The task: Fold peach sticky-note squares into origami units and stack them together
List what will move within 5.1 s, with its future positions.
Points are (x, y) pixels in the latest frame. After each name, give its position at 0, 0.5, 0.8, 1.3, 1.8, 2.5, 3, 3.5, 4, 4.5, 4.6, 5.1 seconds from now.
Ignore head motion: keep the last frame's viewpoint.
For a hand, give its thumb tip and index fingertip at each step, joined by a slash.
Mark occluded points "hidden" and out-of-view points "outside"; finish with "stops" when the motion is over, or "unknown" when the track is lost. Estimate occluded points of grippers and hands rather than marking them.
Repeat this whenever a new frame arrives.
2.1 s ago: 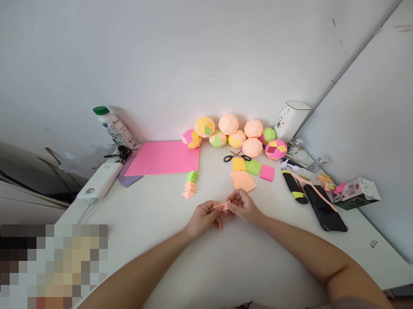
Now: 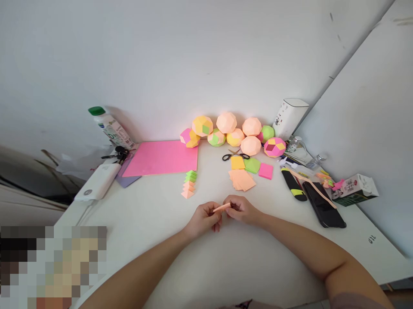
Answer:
left hand: (223, 213)/(221, 215) (222, 208)/(218, 211) (223, 207)/(218, 204) (218, 201)/(216, 197) (220, 204)/(221, 216) (220, 209)/(222, 197) (219, 207)/(220, 195) (220, 207)/(221, 197) (221, 204)/(221, 209) (216, 198)/(218, 205) (216, 198)/(218, 204) (219, 200)/(222, 207)
right hand: (226, 211)/(228, 211) (229, 206)/(231, 208) (230, 207)/(233, 208) (228, 207)/(225, 203) (226, 206)/(230, 207) (225, 210)/(224, 212) (225, 211)/(221, 206) (230, 206)/(221, 202) (228, 201)/(230, 207) (229, 212)/(224, 208) (228, 211)/(223, 209) (225, 211)/(225, 212)

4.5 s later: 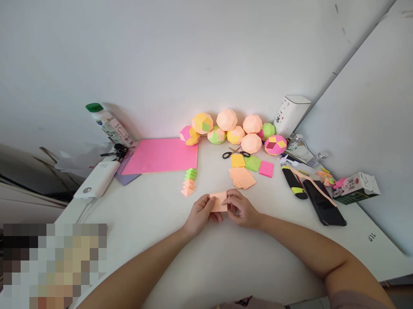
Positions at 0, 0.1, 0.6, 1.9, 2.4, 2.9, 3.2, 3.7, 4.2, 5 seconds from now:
left hand: (217, 196)/(218, 203) (216, 196)/(218, 202) (219, 198)/(222, 205) (223, 203)/(222, 209) (223, 203)/(222, 209) (224, 203)/(222, 210) (225, 205)/(223, 211) (224, 204)/(222, 211) (224, 204)/(222, 211) (223, 202)/(219, 213)
right hand: (229, 210)/(224, 206) (228, 209)/(223, 207) (225, 209)/(225, 210) (227, 203)/(227, 205) (226, 205)/(229, 205) (226, 204)/(229, 206) (227, 204)/(229, 206) (227, 204)/(228, 193) (225, 208)/(224, 208) (228, 204)/(230, 204)

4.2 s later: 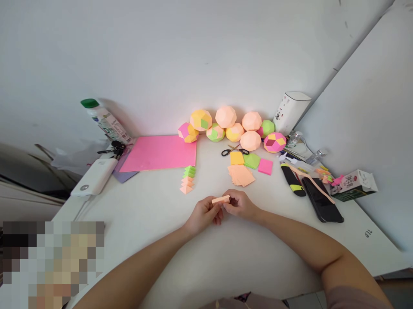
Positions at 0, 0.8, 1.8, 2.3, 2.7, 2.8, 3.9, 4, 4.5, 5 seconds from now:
left hand: (223, 201)/(221, 208) (222, 200)/(218, 210) (219, 199)/(211, 199) (219, 198)/(219, 196) (221, 201)/(223, 204) (220, 201)/(220, 204) (221, 205)/(227, 198) (221, 205)/(228, 199) (222, 203)/(229, 202) (223, 205)/(226, 212)
right hand: (223, 205)/(223, 205) (227, 201)/(229, 202) (227, 202)/(231, 204) (227, 199)/(227, 197) (227, 198)/(227, 200) (226, 198)/(228, 202) (224, 203)/(226, 204) (225, 202)/(227, 204) (225, 200)/(225, 203) (225, 201)/(226, 200)

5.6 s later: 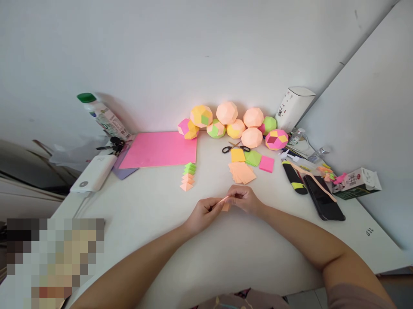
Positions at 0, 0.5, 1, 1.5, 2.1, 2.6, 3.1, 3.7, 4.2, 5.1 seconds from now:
left hand: (224, 203)/(226, 212) (224, 203)/(226, 211) (224, 203)/(225, 212) (225, 201)/(224, 206) (223, 200)/(222, 199) (223, 200)/(221, 202) (222, 199)/(220, 197) (222, 199)/(219, 202) (222, 199)/(217, 203) (222, 201)/(219, 205)
right hand: (226, 200)/(227, 201) (226, 200)/(226, 200) (226, 200)/(227, 202) (226, 197)/(224, 197) (226, 199)/(223, 200) (225, 200)/(220, 199) (226, 200)/(220, 197) (226, 201)/(219, 201) stops

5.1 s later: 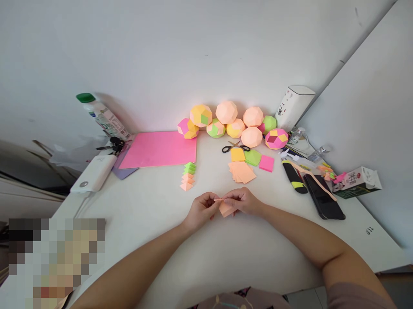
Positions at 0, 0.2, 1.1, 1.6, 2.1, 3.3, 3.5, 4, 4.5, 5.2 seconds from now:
left hand: (222, 200)/(219, 204) (222, 201)/(218, 205) (216, 195)/(213, 200) (217, 196)/(215, 200) (223, 202)/(219, 206) (213, 193)/(212, 197) (219, 198)/(216, 195) (218, 200)/(215, 192) stops
right hand: (225, 201)/(221, 203) (225, 201)/(221, 204) (225, 199)/(224, 201) (226, 200)/(227, 204) (225, 204)/(226, 204) (227, 201)/(232, 202) (228, 200)/(233, 201) (226, 203)/(231, 202) (226, 201)/(230, 200) (224, 204)/(222, 194)

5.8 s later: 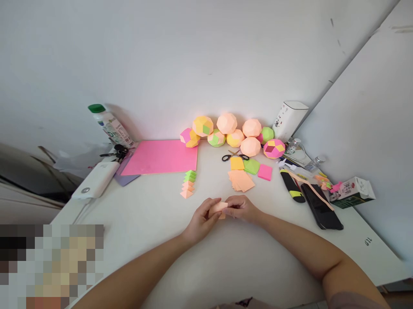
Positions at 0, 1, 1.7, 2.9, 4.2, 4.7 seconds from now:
left hand: (220, 211)/(222, 200) (222, 211)/(226, 207) (222, 210)/(225, 219) (222, 210)/(221, 223) (222, 208)/(221, 215) (221, 208)/(223, 214)
right hand: (224, 210)/(226, 215) (225, 207)/(224, 207) (226, 205)/(225, 205) (226, 206)/(228, 206) (225, 208)/(223, 209) (225, 208)/(224, 210)

